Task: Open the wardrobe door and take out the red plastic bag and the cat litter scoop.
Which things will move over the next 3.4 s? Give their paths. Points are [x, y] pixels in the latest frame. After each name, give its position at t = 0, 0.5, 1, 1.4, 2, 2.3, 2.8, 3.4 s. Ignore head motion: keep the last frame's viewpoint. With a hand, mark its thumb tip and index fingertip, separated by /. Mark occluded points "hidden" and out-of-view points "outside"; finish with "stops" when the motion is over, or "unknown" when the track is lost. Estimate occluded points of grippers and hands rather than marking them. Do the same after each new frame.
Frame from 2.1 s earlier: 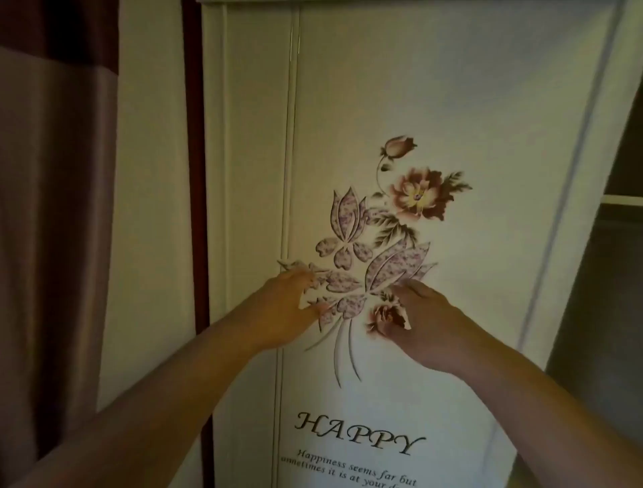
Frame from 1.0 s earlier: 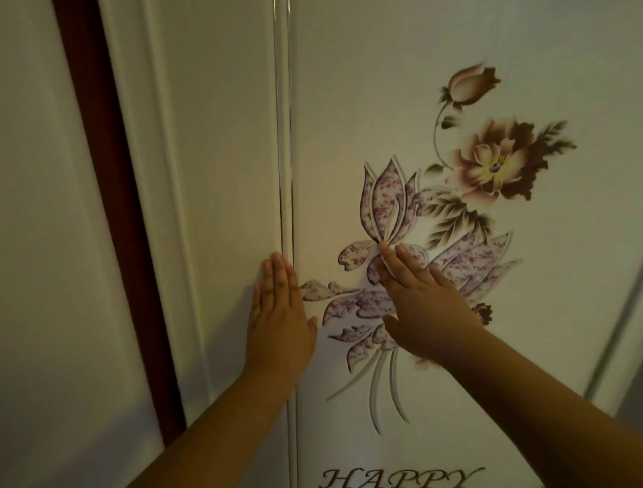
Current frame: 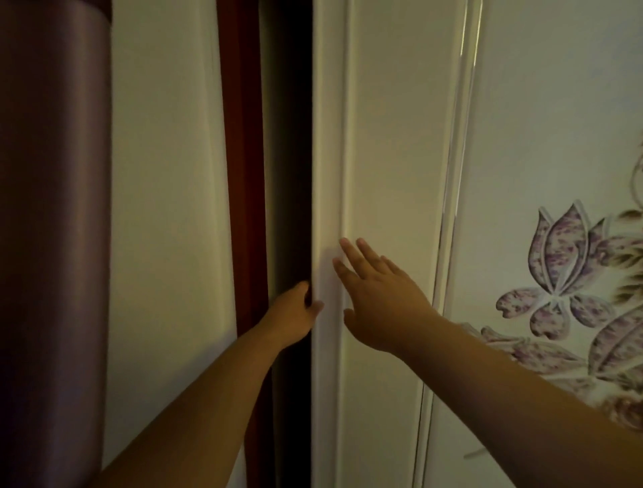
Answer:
white sliding wardrobe door with flower print: [573, 362] [538, 347] [458, 400] [416, 397] [377, 433] [366, 427] [364, 402] [345, 403]
left hand: [326, 299]/[320, 286] [329, 301]/[325, 294] [323, 332]/[321, 316] [323, 336]/[324, 329] [312, 370]/[316, 352] [315, 364]/[316, 355] [318, 350]/[319, 335] [262, 357]/[272, 339]
right hand: [345, 303]/[333, 247] [329, 305]/[329, 248] [313, 337]/[317, 283] [302, 339]/[319, 296] [301, 372]/[326, 325] [297, 366]/[323, 330] [300, 350]/[318, 314] [263, 345]/[278, 320]

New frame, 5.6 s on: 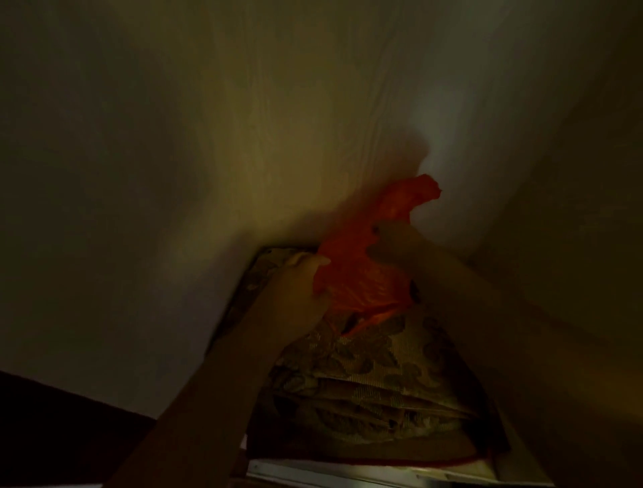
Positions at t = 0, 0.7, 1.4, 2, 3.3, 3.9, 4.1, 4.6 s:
red plastic bag: [364, 264] [404, 382] hidden outside outside outside outside outside
left hand: [333, 284]/[329, 252] [385, 299]/[377, 282] outside/[633, 434] outside/[426, 459] [337, 426]/[371, 457] [327, 453]/[351, 444] outside/[341, 417] [304, 373]/[313, 333]
right hand: [370, 250]/[374, 235] [410, 338]/[418, 275] outside outside outside/[388, 409] [369, 462]/[341, 473] [323, 460]/[325, 455] [376, 376]/[363, 363]

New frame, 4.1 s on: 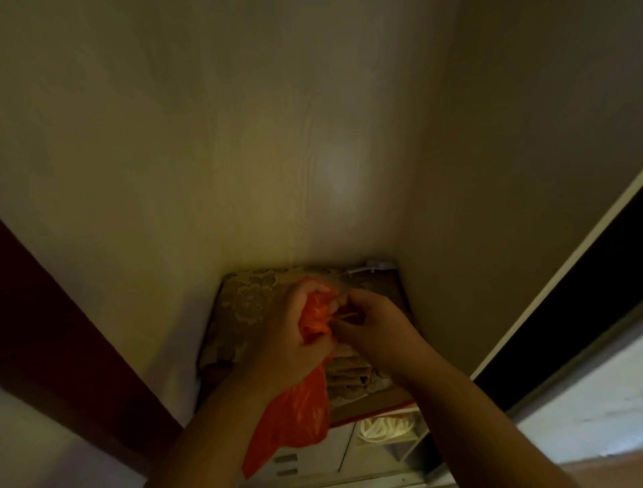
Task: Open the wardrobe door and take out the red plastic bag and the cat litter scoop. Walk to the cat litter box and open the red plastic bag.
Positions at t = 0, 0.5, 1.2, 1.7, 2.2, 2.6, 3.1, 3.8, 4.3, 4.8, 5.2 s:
red plastic bag: [301, 392] [284, 374] [300, 324] [301, 317] [306, 342] [325, 379] [490, 454] outside outside outside outside
gray slotted cat litter scoop: [376, 266] [376, 266] [376, 266] [368, 266] [382, 263] [404, 298] [606, 369] outside outside outside outside
left hand: [333, 333]/[331, 289] [299, 311]/[300, 286] [312, 272]/[300, 266] [305, 268]/[296, 260] [322, 286]/[318, 269] [350, 311]/[353, 292] [565, 380]/[564, 363] outside outside outside outside
right hand: [325, 320]/[326, 317] [343, 296]/[335, 291] [346, 275]/[346, 267] [358, 266]/[360, 261] [386, 297]/[379, 295] [425, 323]/[418, 326] outside outside outside outside outside

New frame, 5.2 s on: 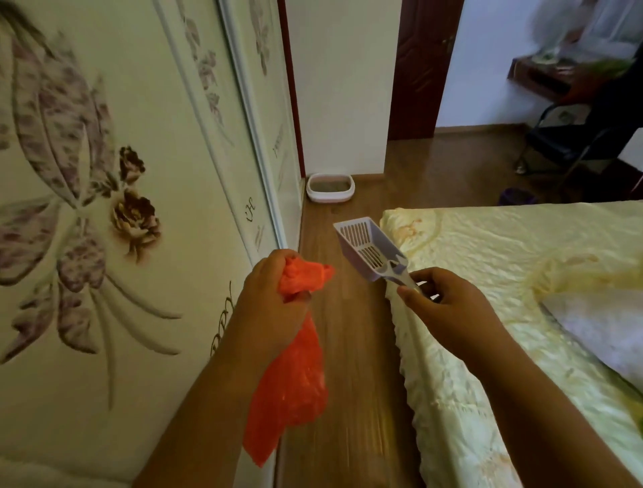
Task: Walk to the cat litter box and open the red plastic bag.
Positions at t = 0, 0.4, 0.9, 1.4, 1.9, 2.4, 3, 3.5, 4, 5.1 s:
red plastic bag: [291, 372] [336, 287] [324, 202] [313, 149] [328, 125] [327, 115] [317, 100] [316, 90] [323, 89] [311, 105]
gray slotted cat litter scoop: [376, 255] [389, 207] [382, 156] [358, 131] [353, 97] [352, 91] [347, 81] [341, 73] [343, 73] [338, 95]
left hand: [312, 278]/[303, 267] [347, 218]/[338, 212] [338, 156]/[334, 152] [328, 106]/[323, 113] [329, 93]/[331, 96] [332, 88]/[333, 91] [325, 74]/[327, 78] [318, 68]/[319, 71] [324, 71]/[325, 74] [312, 93]/[313, 95]
right hand: [399, 282]/[406, 272] [413, 222]/[415, 217] [395, 165]/[400, 163] [369, 137]/[373, 137] [364, 102]/[365, 104] [362, 97]/[363, 95] [352, 84]/[355, 84] [348, 76]/[349, 76] [350, 75]/[352, 77] [342, 98]/[344, 100]

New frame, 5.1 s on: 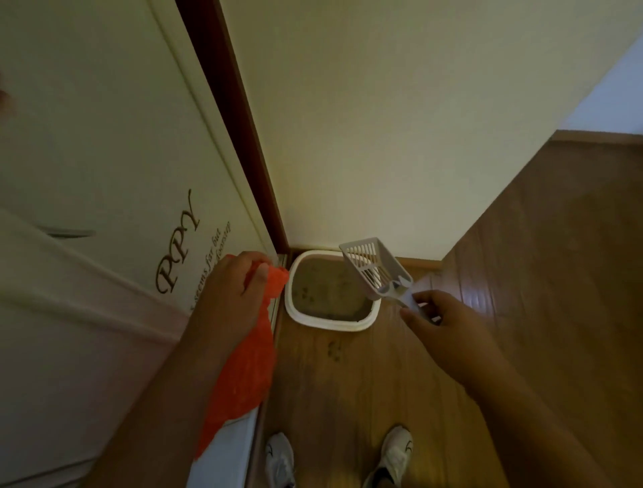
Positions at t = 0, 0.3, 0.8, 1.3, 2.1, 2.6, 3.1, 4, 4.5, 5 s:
red plastic bag: [244, 367] [291, 345] [318, 351] [332, 325] [355, 325] [347, 329] [355, 324] [351, 334] [360, 335] [357, 336]
gray slotted cat litter scoop: [381, 273] [380, 267] [360, 307] [349, 290] [367, 285] [358, 285] [367, 281] [370, 280] [374, 278] [377, 280]
left hand: [263, 263]/[269, 258] [298, 276]/[303, 275] [319, 311]/[322, 310] [341, 303]/[339, 302] [351, 305]/[348, 306] [351, 311]/[349, 308] [346, 305]/[339, 295] [344, 326]/[343, 325] [348, 337]/[354, 336] [341, 335]/[341, 334]
right hand: [402, 309]/[407, 296] [394, 296]/[395, 290] [366, 325]/[368, 320] [355, 304]/[355, 301] [360, 299]/[358, 297] [349, 306]/[351, 300] [360, 303]/[357, 296] [363, 302]/[362, 298] [368, 301]/[368, 299] [370, 301]/[370, 300]

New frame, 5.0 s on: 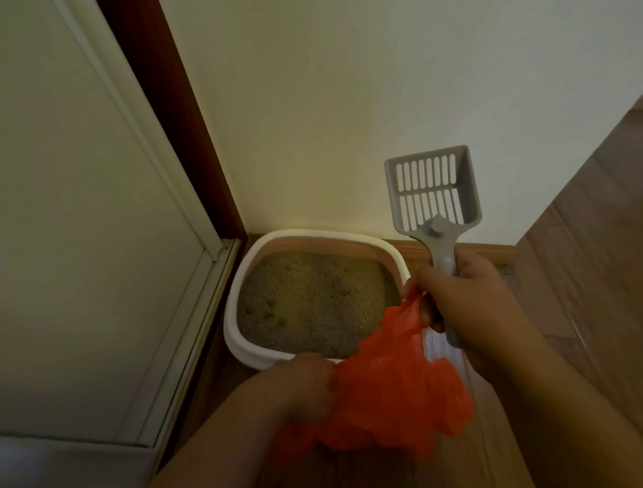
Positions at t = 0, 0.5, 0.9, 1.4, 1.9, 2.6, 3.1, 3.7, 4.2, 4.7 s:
red plastic bag: [382, 392] [358, 390] [313, 387] [310, 396] [333, 400] [342, 407] [342, 405] [345, 411] [349, 402] [336, 403]
gray slotted cat litter scoop: [435, 204] [378, 230] [338, 246] [404, 276] [354, 294] [394, 295] [360, 291] [387, 333] [378, 317] [369, 318]
left hand: [336, 391]/[336, 389] [331, 335]/[349, 291] [317, 315]/[331, 274] [285, 402]/[277, 329] [297, 353]/[324, 335] [279, 444]/[308, 357] [300, 399]/[304, 329] [275, 468]/[294, 359] [289, 451]/[307, 348] [283, 441]/[297, 351]
right hand: [417, 276]/[415, 272] [381, 306]/[389, 287] [361, 324]/[347, 290] [422, 332]/[421, 312] [382, 361]/[374, 328] [421, 353]/[418, 324] [369, 367]/[364, 337] [416, 402]/[402, 360] [410, 361]/[394, 333] [401, 351]/[396, 347]

